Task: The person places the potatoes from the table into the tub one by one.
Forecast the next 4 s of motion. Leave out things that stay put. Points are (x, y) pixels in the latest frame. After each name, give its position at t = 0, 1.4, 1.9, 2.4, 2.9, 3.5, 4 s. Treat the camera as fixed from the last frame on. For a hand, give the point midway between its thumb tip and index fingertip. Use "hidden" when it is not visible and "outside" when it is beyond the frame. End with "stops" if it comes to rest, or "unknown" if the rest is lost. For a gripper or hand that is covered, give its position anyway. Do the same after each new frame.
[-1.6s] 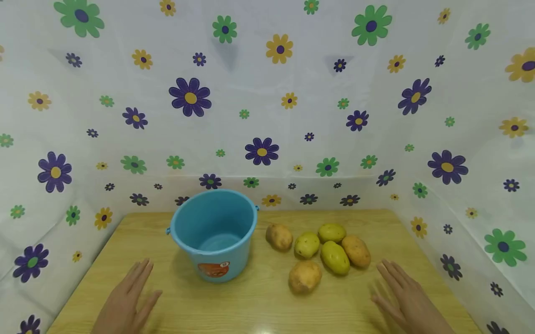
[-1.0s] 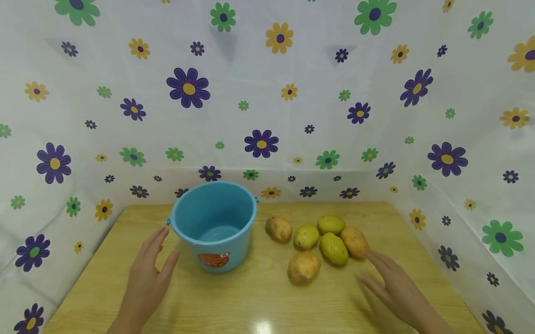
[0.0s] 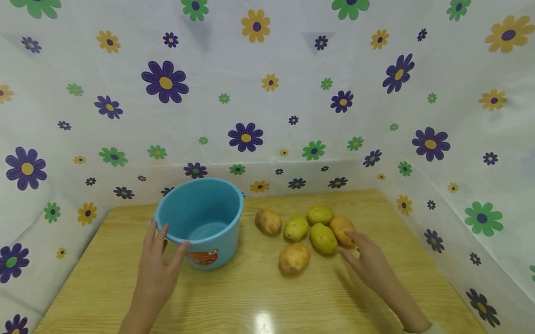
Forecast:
yellow-green potato: (324, 238) (322, 238) (322, 238) (325, 238) (330, 229) (323, 216) (309, 208)
right hand: (342, 238) (326, 237) (325, 238) (329, 237) (331, 228) (325, 216) (312, 208)

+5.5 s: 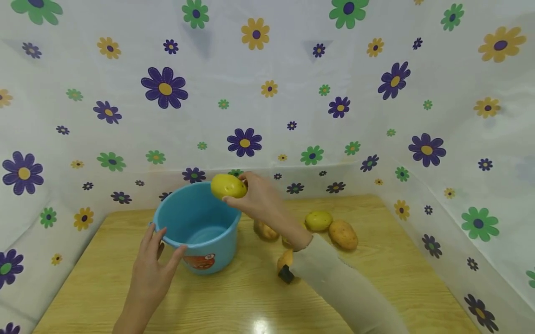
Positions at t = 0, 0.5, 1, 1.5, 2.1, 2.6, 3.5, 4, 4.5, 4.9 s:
yellow-green potato: (228, 187) (213, 194) (210, 194) (199, 241) stops
right hand: (234, 190) (219, 195) (216, 197) (217, 195) (233, 187) (263, 189) (300, 214) (306, 231) (302, 249) (299, 256)

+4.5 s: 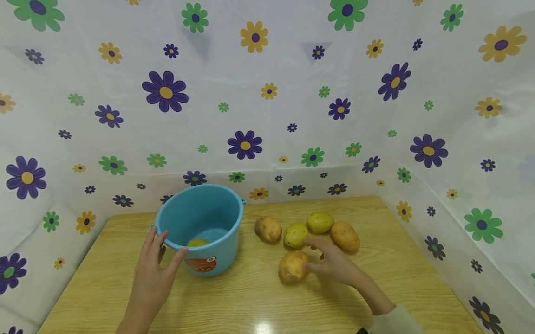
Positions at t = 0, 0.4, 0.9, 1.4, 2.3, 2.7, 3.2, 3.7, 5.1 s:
knobbly brown potato: (294, 266) (294, 266) (295, 266) (293, 267) (285, 253) (278, 241) (261, 217) (244, 199) (199, 205)
right hand: (303, 251) (300, 259) (300, 260) (300, 262) (294, 250) (288, 238) (273, 216) (257, 199) (210, 205)

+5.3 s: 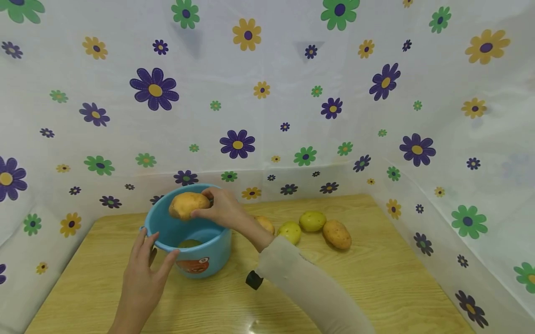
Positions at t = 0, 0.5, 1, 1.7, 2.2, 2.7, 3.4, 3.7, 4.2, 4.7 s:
knobbly brown potato: (190, 206) (199, 233) stops
right hand: (200, 203) (201, 202) (216, 191) (260, 192) (293, 194) (323, 201) (342, 210) (345, 219) (344, 230) (339, 232)

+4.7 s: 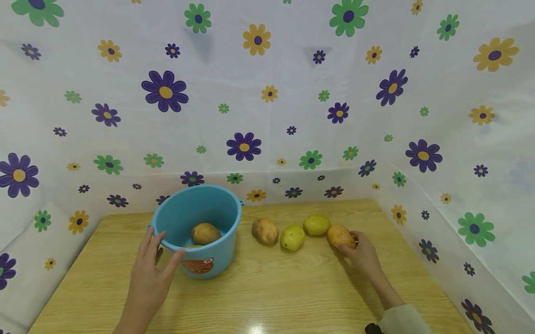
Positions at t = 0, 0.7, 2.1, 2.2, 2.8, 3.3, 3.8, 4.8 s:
oval brown potato: (341, 238) (341, 239) (342, 227) (340, 227) (324, 224) (306, 217) (285, 211) (237, 200)
right hand: (344, 236) (344, 237) (342, 227) (341, 226) (326, 222) (308, 216) (288, 210) (241, 199)

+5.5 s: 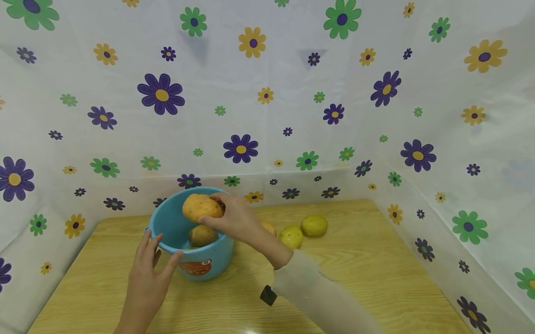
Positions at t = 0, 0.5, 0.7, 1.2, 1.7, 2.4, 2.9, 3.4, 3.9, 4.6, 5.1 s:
oval brown potato: (202, 208) (189, 216) (186, 218) (179, 238) stops
right hand: (208, 207) (195, 214) (192, 215) (192, 216) (199, 211) (231, 201) (261, 196) (290, 193) (308, 196) (323, 205) (323, 214)

